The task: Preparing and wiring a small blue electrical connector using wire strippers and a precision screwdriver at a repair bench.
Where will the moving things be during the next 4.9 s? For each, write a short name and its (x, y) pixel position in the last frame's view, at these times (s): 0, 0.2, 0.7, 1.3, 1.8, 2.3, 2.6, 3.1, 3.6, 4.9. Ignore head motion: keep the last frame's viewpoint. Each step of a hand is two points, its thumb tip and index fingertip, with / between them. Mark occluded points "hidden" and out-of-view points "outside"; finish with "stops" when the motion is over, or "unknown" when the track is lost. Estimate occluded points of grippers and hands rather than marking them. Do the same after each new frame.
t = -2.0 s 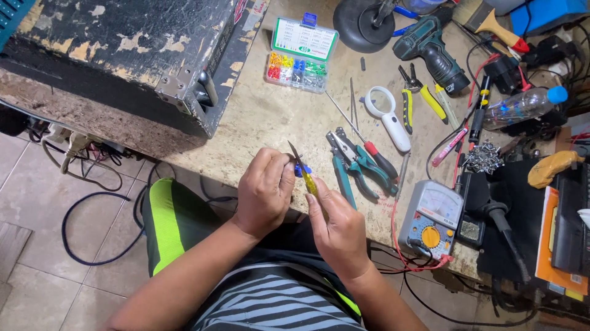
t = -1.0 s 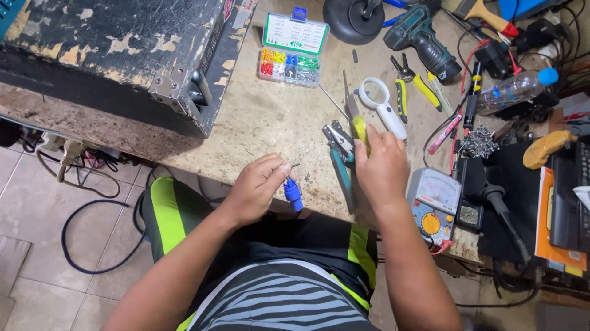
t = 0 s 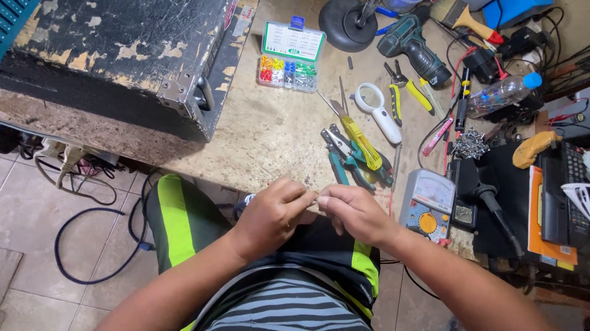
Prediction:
cable with blue connector: (312, 197) (312, 193) (309, 196) (302, 188) (298, 192) (289, 183) (285, 148) (272, 122) stops
left hand: (310, 204)/(315, 201) (309, 200)/(316, 198) (304, 195)/(308, 195) (300, 200)/(305, 195) (292, 194)/(297, 191) (286, 184)/(291, 181) (273, 146)/(275, 141) (271, 131)/(265, 127) (266, 131)/(264, 123) (264, 132)/(264, 126)
right hand: (322, 198)/(322, 215) (322, 192)/(327, 213) (315, 193)/(312, 190) (315, 186)/(316, 207) (304, 189)/(300, 186) (318, 158)/(328, 190) (342, 115)/(349, 132) (296, 65)/(295, 63) (290, 67)/(291, 68) (306, 49)/(307, 55)

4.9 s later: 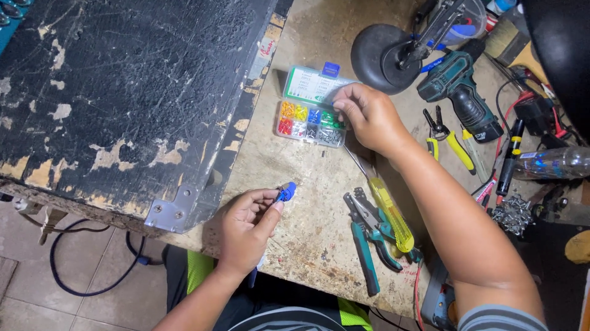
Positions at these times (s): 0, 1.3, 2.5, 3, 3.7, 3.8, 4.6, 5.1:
cable with blue connector: (287, 191) (287, 191) (285, 192) (285, 192) (272, 207) stops
small black ferrule: hidden hidden hidden (314, 133) (297, 187) (297, 189) stops
right hand: (337, 101)/(337, 108) (317, 178)/(316, 167) (312, 134)/(311, 127) (317, 131)/(314, 127) (304, 181)/(297, 178) (304, 182)/(298, 179) (303, 187)/(297, 185) (303, 187)/(297, 184)

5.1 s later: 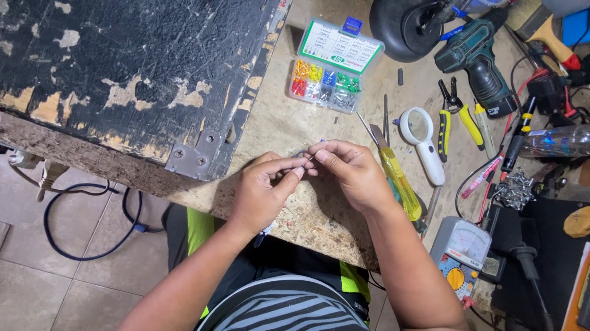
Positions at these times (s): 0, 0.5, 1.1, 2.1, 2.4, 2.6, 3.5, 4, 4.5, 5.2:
cable with blue connector: (288, 170) (298, 164) (297, 165) (300, 172) (304, 182) (306, 183) (325, 199) (332, 198) (329, 200) (322, 190)
teal-handled black crimping tool: (385, 191) (385, 191) (385, 191) (385, 191) (385, 191) (385, 191) (385, 191) (385, 191) (401, 232) (450, 204)
small blue ferrule: (322, 141) (324, 142) (321, 167) (316, 175) (316, 181) (315, 184) hidden hidden hidden hidden
left hand: (297, 170)/(301, 158) (301, 180)/(297, 164) (296, 184)/(303, 169) (300, 188)/(309, 173) (305, 194)/(313, 178) (306, 195)/(313, 180) (310, 204)/(322, 193) (326, 199)/(328, 194) (318, 195)/(318, 192) (306, 189)/(316, 181)
right hand: (319, 150)/(312, 148) (327, 147)/(328, 139) (326, 165)/(324, 162) (323, 176)/(317, 153) (318, 184)/(315, 173) (320, 186)/(318, 180) (335, 203)/(335, 186) (362, 223)/(392, 215) (377, 219)/(388, 223) (451, 176)/(439, 186)

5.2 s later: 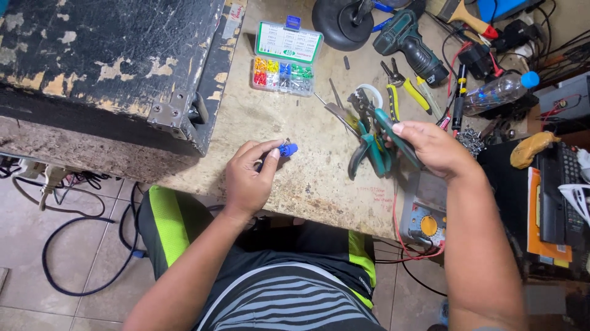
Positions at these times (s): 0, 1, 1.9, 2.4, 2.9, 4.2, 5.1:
cable with blue connector: (288, 149) (292, 154) (296, 161) (294, 157) (293, 156) (292, 159) (296, 164)
teal-handled black crimping tool: (380, 127) (357, 163) (319, 188) (326, 193) (322, 190) (319, 188) (305, 183)
small blue ferrule: hidden hidden (300, 161) hidden hidden (294, 161) (279, 169)
left hand: (274, 150)/(281, 141) (285, 157)/(287, 149) (293, 164)/(296, 160) (288, 160)/(291, 156) (288, 162)/(291, 157) (289, 164)/(290, 159) (275, 169)/(279, 166)
right hand: (396, 127)/(390, 138) (383, 186)/(365, 177) (330, 231)/(311, 217) (341, 230)/(317, 216) (338, 227)/(318, 220) (326, 223)/(319, 216) (315, 216)/(319, 172)

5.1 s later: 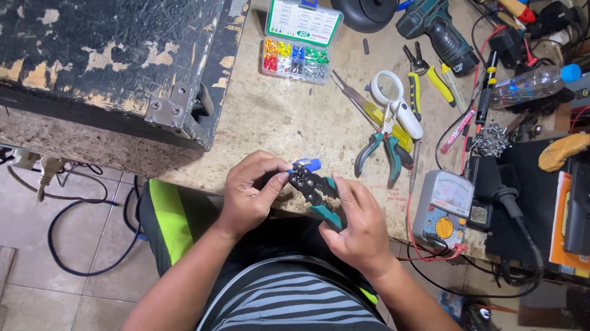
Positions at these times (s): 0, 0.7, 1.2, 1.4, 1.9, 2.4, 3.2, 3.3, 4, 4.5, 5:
cable with blue connector: (309, 165) (305, 169) (307, 169) (307, 170) (308, 169) (307, 168) (298, 168) (298, 168) (314, 174) (318, 176) (324, 177)
teal-handled black crimping tool: (321, 191) (313, 192) (311, 192) (310, 193) (312, 193) (313, 192) (329, 204) (331, 204) (337, 205) stops
small blue ferrule: (290, 171) (278, 174) hidden hidden hidden hidden hidden hidden hidden hidden hidden
left hand: (286, 171)/(290, 168) (276, 172)/(278, 170) (279, 174)/(280, 172) (280, 175)/(280, 172) (279, 174)/(280, 173) (279, 174)/(281, 171) (299, 179)/(300, 173) (301, 181)/(303, 174) (300, 194)/(301, 188) (306, 195)/(305, 191) (307, 196)/(309, 193)
right hand: (326, 218)/(333, 173) (317, 209)/(334, 171) (317, 213)/(332, 170) (319, 214)/(329, 172) (317, 215)/(329, 170) (319, 213)/(330, 171) (330, 236)/(324, 221) (331, 235)/(324, 229) (347, 228)/(351, 184) (352, 218)/(354, 186) (349, 216)/(356, 181)

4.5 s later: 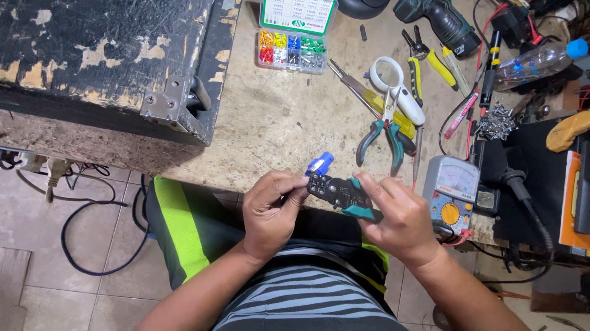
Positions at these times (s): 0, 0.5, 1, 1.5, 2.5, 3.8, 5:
cable with blue connector: (320, 165) (325, 166) (324, 167) (327, 167) (310, 204) (335, 219) (333, 210)
teal-handled black crimping tool: (344, 195) (344, 195) (344, 196) (345, 196) (352, 202) (356, 206) (359, 201)
left hand: (308, 184)/(307, 181) (309, 185)/(311, 182) (310, 187)/(313, 184) (309, 185)/(312, 182) (314, 200)/(317, 202) (317, 208)/(324, 208) (317, 201)/(326, 198)
right hand: (357, 207)/(357, 175) (353, 205)/(358, 168) (355, 203)/(357, 174) (356, 201)/(361, 166) (364, 210)/(365, 170) (373, 203)/(369, 181) (366, 214)/(364, 171)

